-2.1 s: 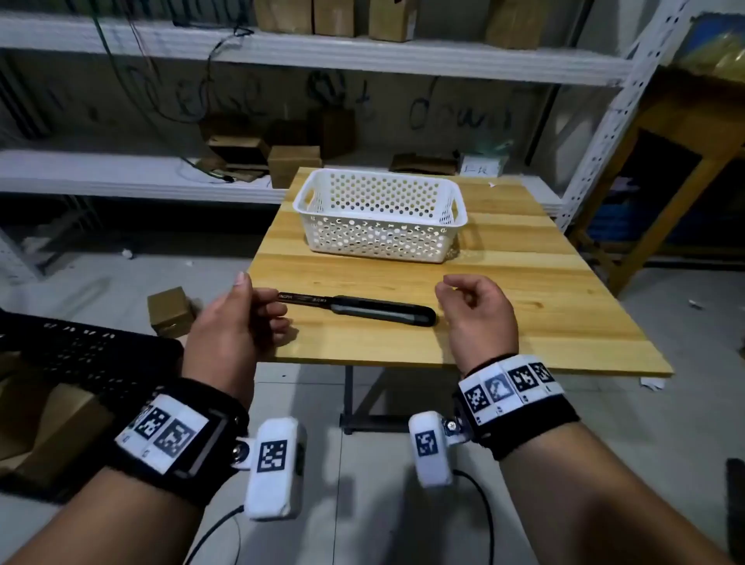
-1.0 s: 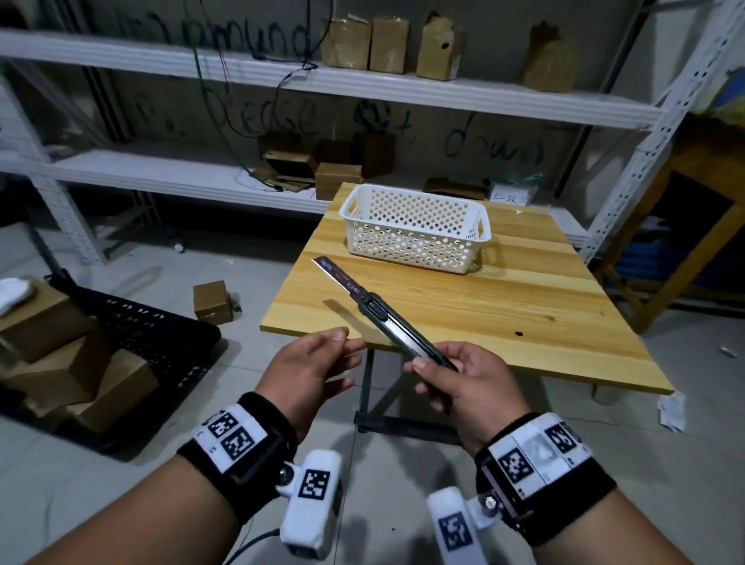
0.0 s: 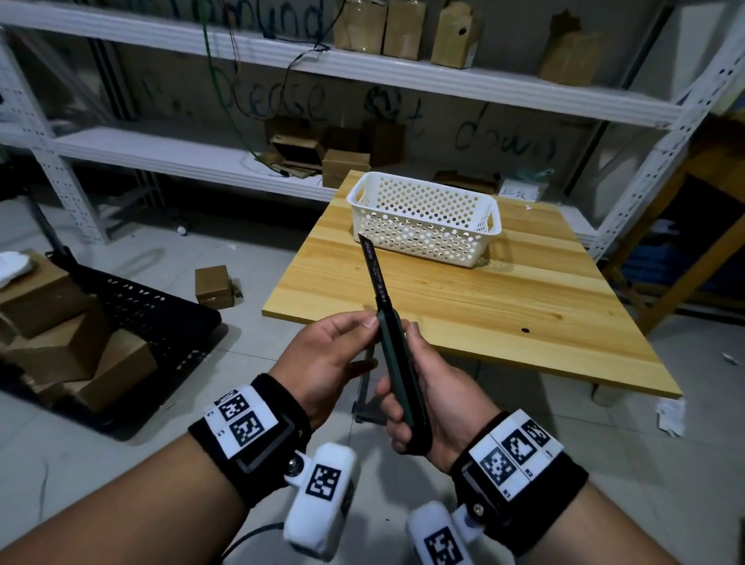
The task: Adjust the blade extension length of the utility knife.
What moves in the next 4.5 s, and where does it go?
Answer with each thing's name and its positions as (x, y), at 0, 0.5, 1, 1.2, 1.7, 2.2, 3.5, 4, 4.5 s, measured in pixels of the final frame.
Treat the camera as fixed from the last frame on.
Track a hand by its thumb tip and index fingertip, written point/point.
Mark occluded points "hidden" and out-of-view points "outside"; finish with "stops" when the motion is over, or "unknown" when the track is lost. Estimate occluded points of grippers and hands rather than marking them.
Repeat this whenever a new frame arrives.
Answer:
right hand: (411, 320)/(377, 388) (398, 323)/(394, 399) (394, 327)/(389, 392) (393, 328)/(388, 390) (391, 332)/(385, 385) (390, 336)/(378, 380) (383, 341)/(378, 391) stops

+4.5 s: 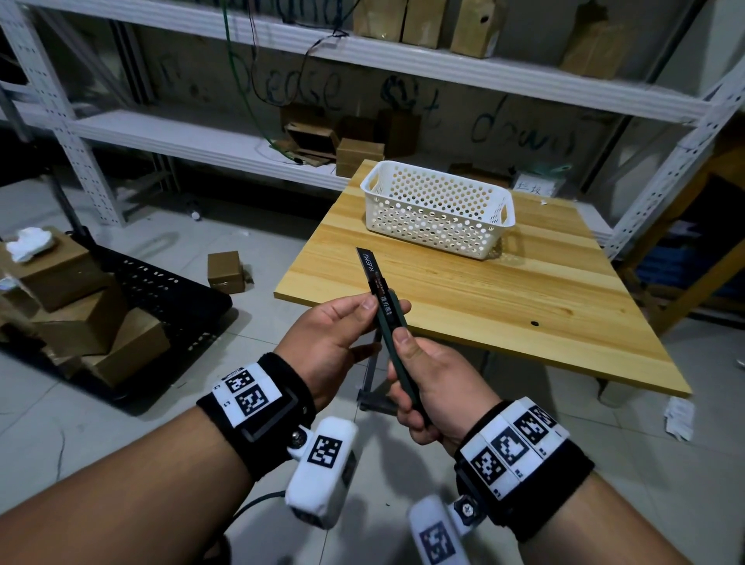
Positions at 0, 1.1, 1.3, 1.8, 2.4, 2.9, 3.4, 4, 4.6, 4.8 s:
left hand: (373, 302)/(394, 306) (370, 299)/(393, 302) (369, 298)/(391, 302) (367, 296)/(391, 300) (364, 294)/(389, 295) (369, 292)/(390, 295) (368, 295)/(389, 294) (366, 292)/(389, 292) stops
right hand: (399, 326)/(391, 370) (392, 331)/(384, 367) (392, 332)/(384, 367) (389, 335)/(380, 367) (389, 339)/(379, 365) (395, 328)/(379, 366) (390, 335)/(379, 369) (389, 340)/(378, 368) (386, 341)/(374, 366) (384, 342)/(372, 364)

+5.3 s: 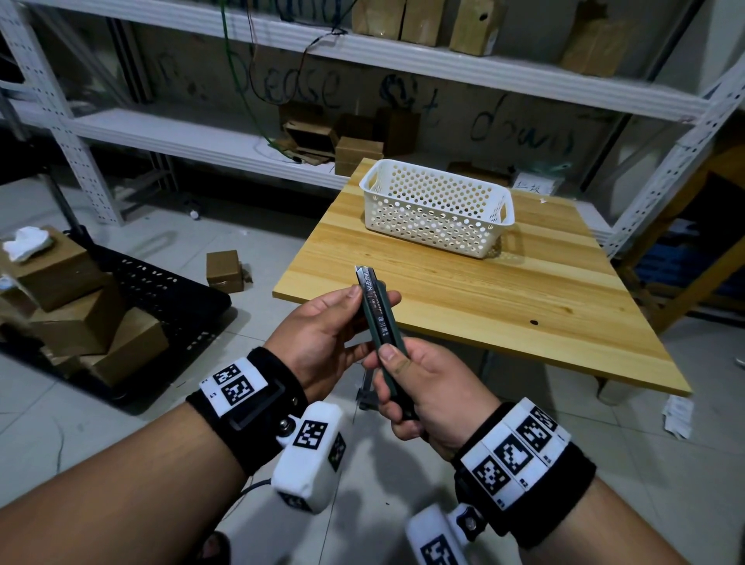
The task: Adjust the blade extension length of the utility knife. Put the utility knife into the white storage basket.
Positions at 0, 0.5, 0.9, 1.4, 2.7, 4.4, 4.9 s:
dark green utility knife: (388, 340) (386, 340) (387, 333) (384, 333) (391, 298) (434, 208) hidden
left hand: (359, 290)/(383, 289) (357, 288)/(383, 288) (353, 286)/(376, 286) (349, 285)/(372, 284) (338, 294)/(340, 271) (401, 198)/(406, 198) unknown
right hand: (383, 345)/(371, 364) (381, 348)/(366, 360) (385, 339)/(374, 358) (389, 336)/(376, 368) (449, 303)/(448, 299) (461, 215)/(468, 214) unknown

